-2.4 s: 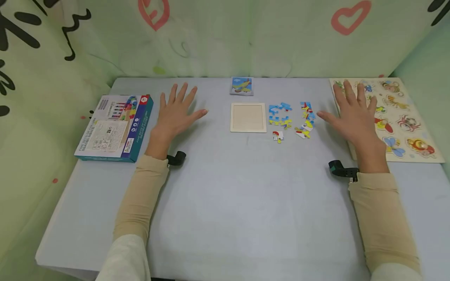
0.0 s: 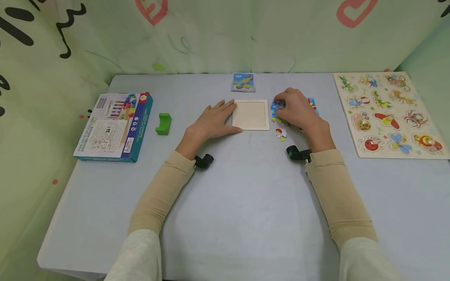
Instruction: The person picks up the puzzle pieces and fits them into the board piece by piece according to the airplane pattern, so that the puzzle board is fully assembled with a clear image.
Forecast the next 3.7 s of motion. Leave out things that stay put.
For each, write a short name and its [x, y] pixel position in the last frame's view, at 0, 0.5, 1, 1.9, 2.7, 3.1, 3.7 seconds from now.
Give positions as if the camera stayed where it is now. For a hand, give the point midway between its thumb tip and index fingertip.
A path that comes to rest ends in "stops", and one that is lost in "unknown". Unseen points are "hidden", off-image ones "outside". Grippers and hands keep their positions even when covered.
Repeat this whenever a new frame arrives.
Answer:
blue sky puzzle piece with cloud: [276, 106] [267, 105] [251, 109] [240, 108] stops
right hand: [283, 108] [274, 105] [257, 107] [249, 106] [263, 105] [284, 104] [294, 106]

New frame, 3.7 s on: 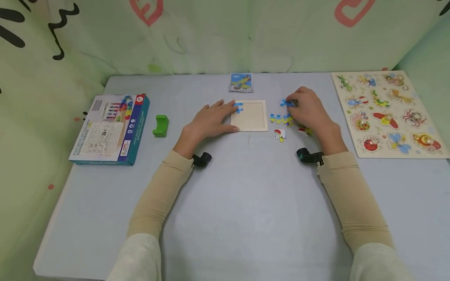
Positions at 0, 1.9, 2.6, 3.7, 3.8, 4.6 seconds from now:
blue sky puzzle piece: [288, 103] [281, 102] [260, 104] [248, 106] stops
right hand: [292, 106] [287, 106] [266, 107] [254, 109] [253, 109] [257, 106]

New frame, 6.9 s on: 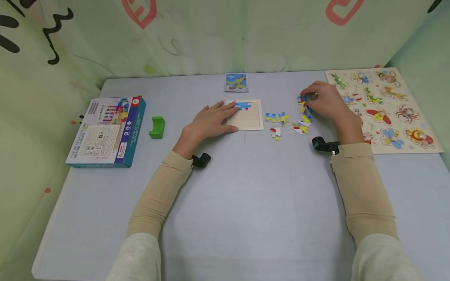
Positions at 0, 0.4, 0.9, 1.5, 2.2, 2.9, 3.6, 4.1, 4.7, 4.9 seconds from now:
puzzle piece with red airplane tail: [304, 100] [302, 100] [301, 99] [292, 97] [268, 103] [255, 106] stops
right hand: [309, 99] [308, 101] [307, 102] [299, 100] [273, 106] [260, 110] [259, 109] [260, 108] [272, 110] [276, 114]

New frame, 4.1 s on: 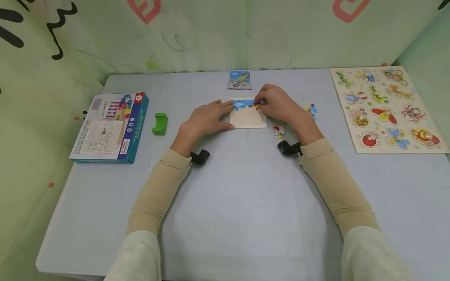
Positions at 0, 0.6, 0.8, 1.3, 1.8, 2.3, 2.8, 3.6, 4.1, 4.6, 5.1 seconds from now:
blue and yellow puzzle piece: [274, 115] [274, 115] [274, 115] [274, 116] [274, 116] [274, 115] [272, 113] [246, 116] [238, 114] stops
right hand: [264, 106] [276, 108] [279, 113] [283, 119] [282, 120] [282, 120] [281, 117] [255, 119] [248, 117] [247, 117] [247, 114]

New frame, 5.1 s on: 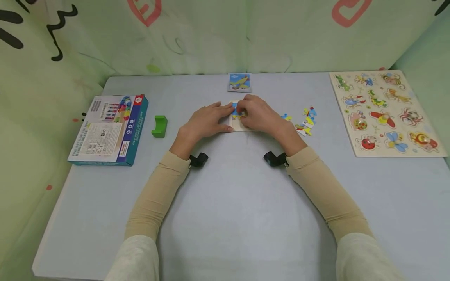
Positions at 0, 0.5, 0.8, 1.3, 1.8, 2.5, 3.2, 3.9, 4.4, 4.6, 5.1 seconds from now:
yellow and blue airplane body puzzle piece: [286, 117] [286, 117] [286, 117] [286, 117] [286, 117] [286, 118] [286, 119] [285, 119] [282, 118] [279, 116] [261, 116]
right hand: [246, 116] [246, 115] [247, 115] [247, 116] [247, 115] [260, 113] [293, 118] [294, 123] [292, 122] [288, 121] [273, 119]

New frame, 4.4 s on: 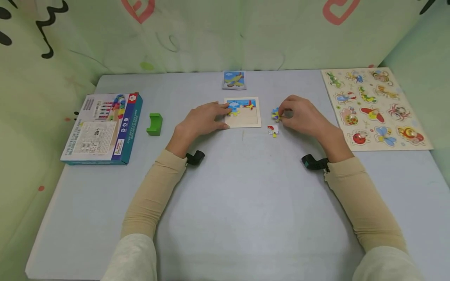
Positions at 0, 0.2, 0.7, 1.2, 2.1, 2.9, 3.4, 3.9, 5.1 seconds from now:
yellow and blue airplane body puzzle piece: [276, 115] [274, 112] [256, 113] [242, 113] stops
right hand: [286, 118] [283, 118] [268, 116] [251, 115] [248, 113] [249, 111] [251, 111] [266, 110] [307, 108]

